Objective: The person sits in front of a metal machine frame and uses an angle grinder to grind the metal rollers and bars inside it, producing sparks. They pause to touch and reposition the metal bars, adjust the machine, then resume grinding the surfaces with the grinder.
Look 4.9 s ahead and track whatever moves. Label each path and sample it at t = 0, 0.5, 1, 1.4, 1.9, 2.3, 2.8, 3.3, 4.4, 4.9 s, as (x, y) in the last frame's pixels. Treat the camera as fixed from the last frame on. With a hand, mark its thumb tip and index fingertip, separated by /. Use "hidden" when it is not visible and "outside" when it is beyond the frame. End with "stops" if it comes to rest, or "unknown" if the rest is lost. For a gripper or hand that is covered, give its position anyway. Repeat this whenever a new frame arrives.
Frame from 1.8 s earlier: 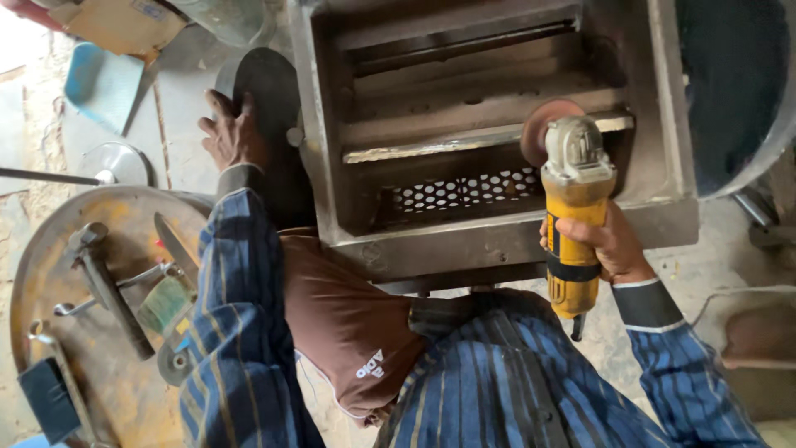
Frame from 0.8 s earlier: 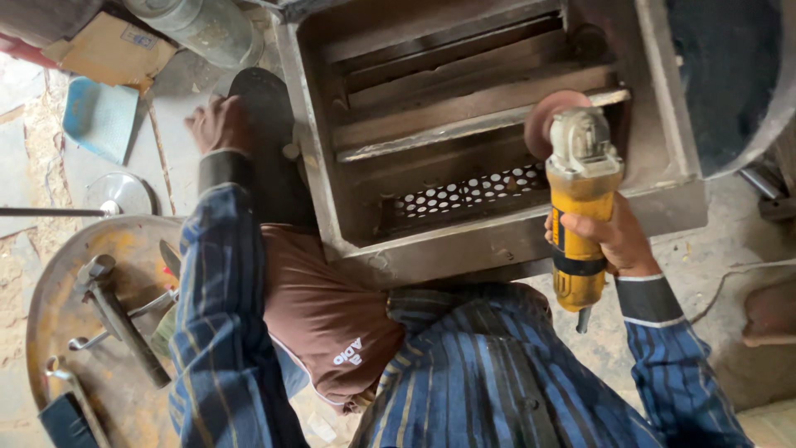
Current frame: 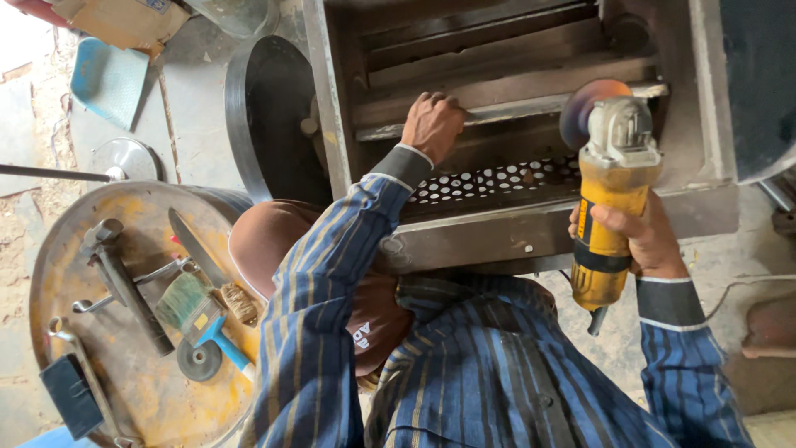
yellow angle grinder: (613, 199) (615, 199) (614, 196) (609, 199) (608, 200) (625, 198) (647, 194) (660, 181) (659, 191) (684, 189)
left hand: (455, 128)/(456, 127) (430, 128)/(432, 124) (464, 127)/(460, 117) (488, 128)/(484, 120) (502, 124)/(503, 118) (503, 120)/(503, 111) (481, 119)/(487, 107) (364, 115)/(373, 106) (448, 141)/(441, 114) (496, 122)/(486, 116)
right hand: (600, 212)/(586, 187) (602, 210)/(589, 186) (601, 210)/(587, 185) (597, 211)/(582, 189) (597, 210)/(581, 190) (609, 209)/(598, 189) (638, 199)/(620, 185) (653, 195)/(634, 180) (648, 206)/(629, 186) (672, 201)/(654, 176)

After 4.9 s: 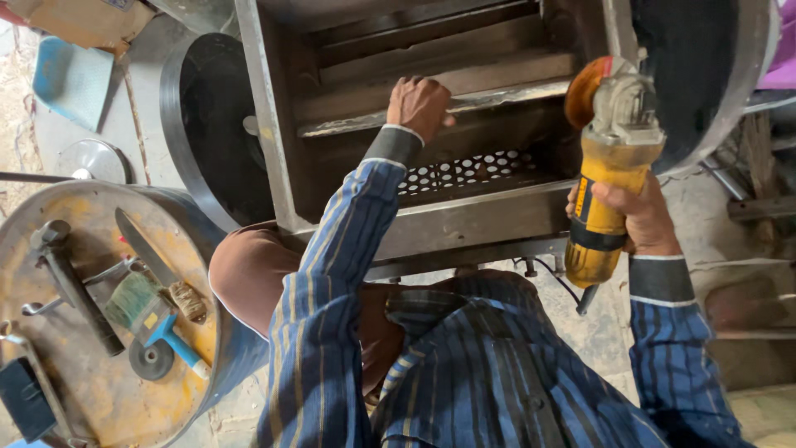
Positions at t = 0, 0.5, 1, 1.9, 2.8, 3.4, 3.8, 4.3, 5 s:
yellow angle grinder: (612, 178) (614, 178) (630, 172) (626, 171) (336, 255) (332, 289) (256, 363) (314, 333) (325, 323)
left hand: (449, 117)/(440, 112) (507, 111)/(490, 100) (551, 110)/(539, 92) (558, 100)/(554, 84) (454, 270)/(355, 231) (453, 303)/(347, 261) (362, 347)/(305, 313) (394, 368)/(378, 308) (382, 375)/(389, 318)
right hand: (599, 190)/(587, 166) (602, 194)/(590, 166) (617, 190)/(600, 166) (615, 186)/(601, 159) (353, 247)/(339, 219) (385, 290)/(352, 243) (298, 364)/(286, 334) (429, 330)/(428, 309) (425, 348)/(424, 309)

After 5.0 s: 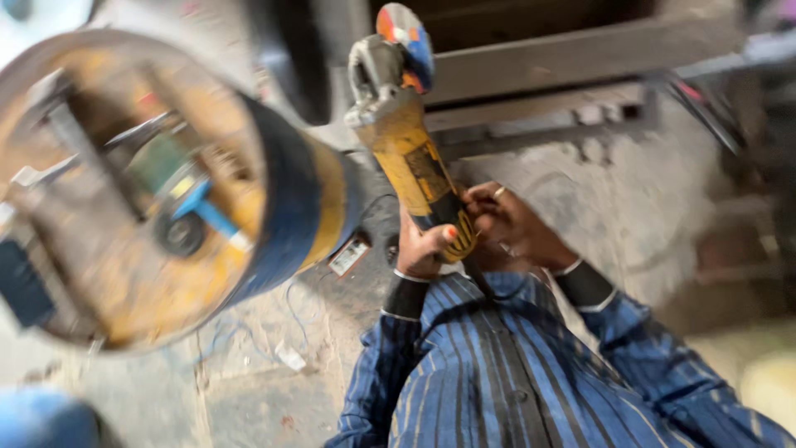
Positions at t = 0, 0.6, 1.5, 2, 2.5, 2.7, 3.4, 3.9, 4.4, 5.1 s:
yellow angle grinder: (408, 152) (169, 276) (92, 246) (105, 251) stops
smartphone in dark flip case: (21, 284) (21, 284) (21, 284) (21, 284) (15, 264) (18, 262) outside outside outside (280, 284)
left hand: (453, 230)/(448, 186) (264, 283)/(256, 234) (164, 220)/(163, 226) (92, 250)/(40, 238) (116, 245)/(67, 223) (126, 230)/(82, 225) (75, 245)/(47, 237) (19, 306)/outside (123, 360)/(44, 368) (312, 306)/(269, 285)
right hand: (481, 223)/(471, 197) (268, 280)/(272, 275) (157, 251)/(153, 205) (260, 256)/(239, 234) (279, 214)/(264, 198) (291, 205)/(273, 184) (237, 225)/(219, 220) (158, 258)/(157, 256) (163, 260)/(134, 312) (320, 200)/(317, 211)

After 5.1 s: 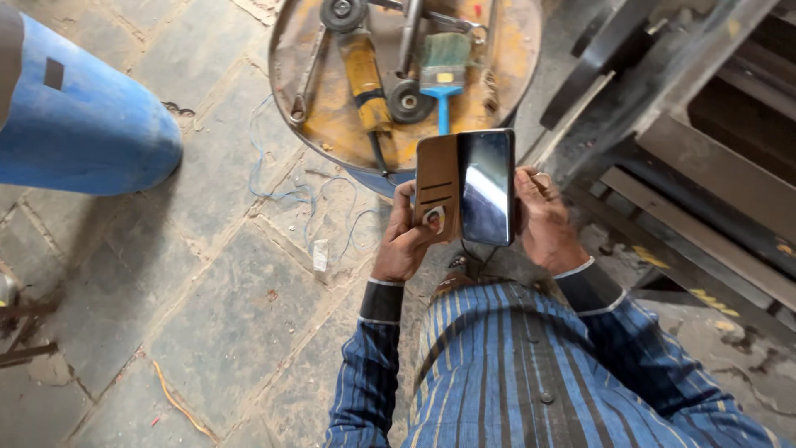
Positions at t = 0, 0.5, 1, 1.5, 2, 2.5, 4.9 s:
smartphone in dark flip case: (478, 187) (536, 184) (551, 185) (549, 180) (476, 147) (292, 51) (322, 41)
left hand: (433, 230)/(423, 188) (488, 219)/(484, 182) (494, 224)/(489, 185) (503, 220)/(503, 181) (464, 171)/(446, 145) (278, 43)/(262, 21) outside
right hand: (518, 170)/(507, 175) (580, 173)/(572, 188) (610, 176)/(590, 179) (598, 169)/(581, 173) (475, 168)/(504, 115) (479, 195)/(481, 176) outside

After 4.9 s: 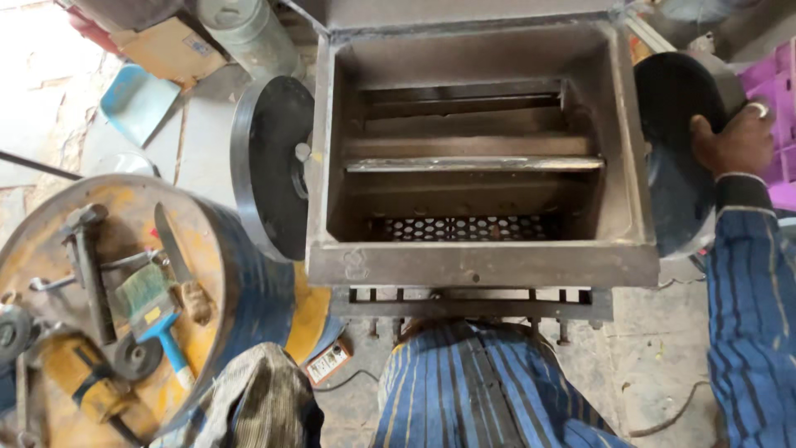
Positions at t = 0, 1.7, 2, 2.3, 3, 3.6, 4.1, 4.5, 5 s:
steel rotor with blade bars: (473, 154) (468, 168) (468, 171) (467, 175) (474, 160) (467, 155) (469, 155) (449, 162) (446, 146)
left hand: outside (257, 161)/(220, 154) (253, 170)/(217, 165) (252, 182)/(214, 180) (254, 201)/(240, 181) (343, 151)/(342, 129) (423, 171)/(419, 157) (396, 168)/(391, 163) (342, 150)/(329, 161)
right hand: (687, 114)/(753, 101) (713, 203)/(772, 210) (713, 208)/(771, 229) (698, 220)/(754, 239) unknown

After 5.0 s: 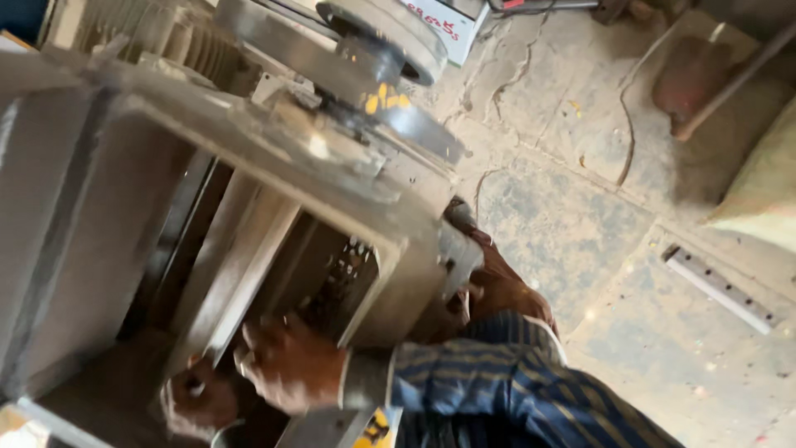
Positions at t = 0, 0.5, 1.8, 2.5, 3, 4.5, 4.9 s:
steel rotor with blade bars: (239, 264) (244, 292) (261, 253) (197, 416) (197, 416) hidden hidden
left hand: (193, 360)/(199, 375) (199, 371)/(205, 382) (263, 292)/(236, 276) (205, 389)/(183, 326) (299, 330)/(258, 329) outside outside
right hand: (254, 385)/(239, 349) (284, 400)/(262, 365) (328, 260)/(313, 236) (248, 248)/(232, 221) outside (357, 445)/(342, 432) (381, 425)/(365, 410)

